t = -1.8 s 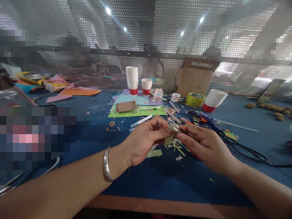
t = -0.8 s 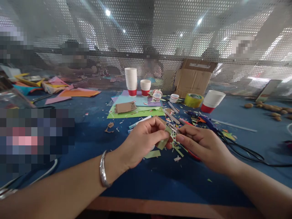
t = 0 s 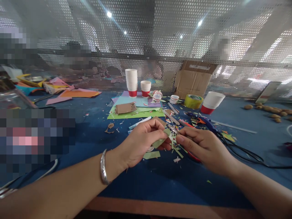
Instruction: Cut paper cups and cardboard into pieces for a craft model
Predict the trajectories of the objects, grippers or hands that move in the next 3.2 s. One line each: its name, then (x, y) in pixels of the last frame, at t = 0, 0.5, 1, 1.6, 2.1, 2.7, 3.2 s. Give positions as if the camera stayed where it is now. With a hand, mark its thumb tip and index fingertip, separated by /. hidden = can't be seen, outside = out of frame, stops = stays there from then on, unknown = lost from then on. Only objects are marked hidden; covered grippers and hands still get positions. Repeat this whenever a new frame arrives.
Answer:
light green rounded paper cutout: (161, 139) (166, 133) (163, 133) hidden hidden (160, 167) (160, 167)
small dark-handled scissors: (176, 133) (175, 135) (175, 134) (176, 149) (176, 148) (176, 151) hidden
blue marker: hidden hidden hidden (150, 129) (150, 129) (152, 128) (186, 138)
left hand: (169, 134)/(164, 134) (169, 136)/(164, 135) (169, 134)/(165, 134) (159, 120)/(155, 118) (169, 161)/(162, 158) (144, 128)/(143, 129) (172, 143)/(170, 142)
right hand: (176, 137)/(182, 149) (174, 138)/(181, 149) (175, 137)/(184, 150) (171, 155)/(177, 156) (178, 153)/(181, 154) (177, 155)/(178, 153) (175, 143)/(174, 136)

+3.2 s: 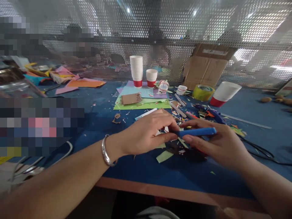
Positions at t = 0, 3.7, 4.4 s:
blue marker: (195, 132) hidden (190, 155)
left hand: (178, 136)/(176, 134) (170, 180)/(173, 163) (171, 183)/(173, 163)

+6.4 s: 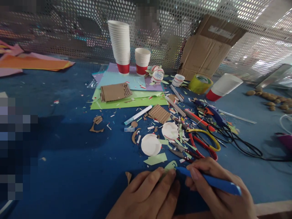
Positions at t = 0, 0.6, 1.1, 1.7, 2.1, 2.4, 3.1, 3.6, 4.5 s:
light green rounded paper cutout: (170, 167) (170, 168) (167, 167) (170, 170) (168, 169) (169, 170) (166, 172) stops
blue marker: (210, 180) (212, 178) (207, 167) (192, 156) (196, 161) (193, 155) stops
left hand: (174, 202)/(178, 183) (176, 214)/(182, 186) (165, 179)/(164, 175) (173, 176)/(166, 168) (165, 185)/(163, 175) (165, 184)/(166, 180) (159, 154)/(158, 138) (146, 109)/(147, 111) (160, 110)/(160, 101)
right hand: (191, 171)/(190, 177) (197, 172)/(194, 173) (206, 172)/(198, 163) (203, 153)/(186, 149) (201, 153)/(189, 151) (193, 148)/(183, 148) (201, 142)/(190, 140) (205, 130)/(196, 128) (222, 109)/(211, 113)

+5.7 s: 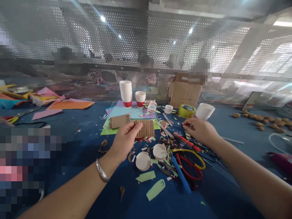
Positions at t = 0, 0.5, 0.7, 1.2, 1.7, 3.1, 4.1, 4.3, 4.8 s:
corrugated cardboard piece: (144, 128) (142, 129) (144, 131) (145, 128) (130, 120) (141, 128) (143, 128) (143, 130) (145, 133)
large red and yellow scissors: (183, 158) (183, 158) (183, 158) (183, 158) (183, 158) (185, 159) (185, 158) (185, 155) (194, 150)
left hand: (144, 123)/(145, 128) (142, 123)/(142, 129) (145, 126)/(145, 130) (146, 128)/(145, 125) (131, 116)/(131, 116) (141, 123)/(141, 126) (144, 126)/(143, 126) (146, 129)/(143, 126) (149, 132)/(146, 129)
right hand: (185, 125)/(184, 127) (168, 116)/(169, 114) (171, 113)/(171, 119) (170, 126)/(171, 131) (172, 122)/(171, 123) (190, 158)/(189, 160) (189, 162)/(185, 156) (193, 163)/(185, 153) (189, 151)/(192, 153)

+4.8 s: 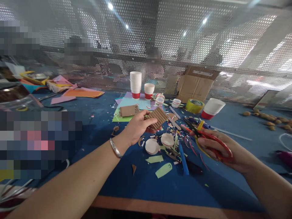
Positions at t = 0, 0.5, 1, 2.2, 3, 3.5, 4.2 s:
corrugated cardboard piece: (157, 118) (157, 115) (158, 115) (164, 117) (164, 119) (166, 121) (172, 126)
large red and yellow scissors: (202, 137) (188, 130) (183, 131) (181, 137) (181, 138) (181, 139) (187, 143)
left hand: (159, 119)/(157, 116) (159, 116)/(156, 114) (159, 116)/(158, 115) (166, 118)/(164, 120) (167, 121)/(165, 122) (169, 123)/(167, 123) (175, 129)/(169, 133)
right hand: (197, 138)/(199, 141) (192, 131)/(182, 130) (181, 134)/(177, 133) (171, 143)/(170, 138) (169, 138)/(174, 146) (170, 140)/(178, 148) (174, 145)/(181, 151)

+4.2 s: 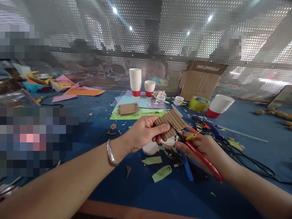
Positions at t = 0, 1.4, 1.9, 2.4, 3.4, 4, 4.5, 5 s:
corrugated cardboard piece: (170, 123) (174, 128) (174, 129) (174, 127) (174, 126) (174, 124) (173, 123) (168, 125)
large red and yellow scissors: (188, 143) (189, 144) (188, 144) (188, 141) (186, 137) (186, 135) (191, 130) (196, 126)
left hand: (173, 126)/(167, 131) (178, 130)/(171, 135) (180, 132)/(172, 138) (173, 126)/(170, 133) (170, 124)/(169, 130) (170, 123)/(170, 128) (167, 122)/(167, 123) (168, 119)/(170, 125)

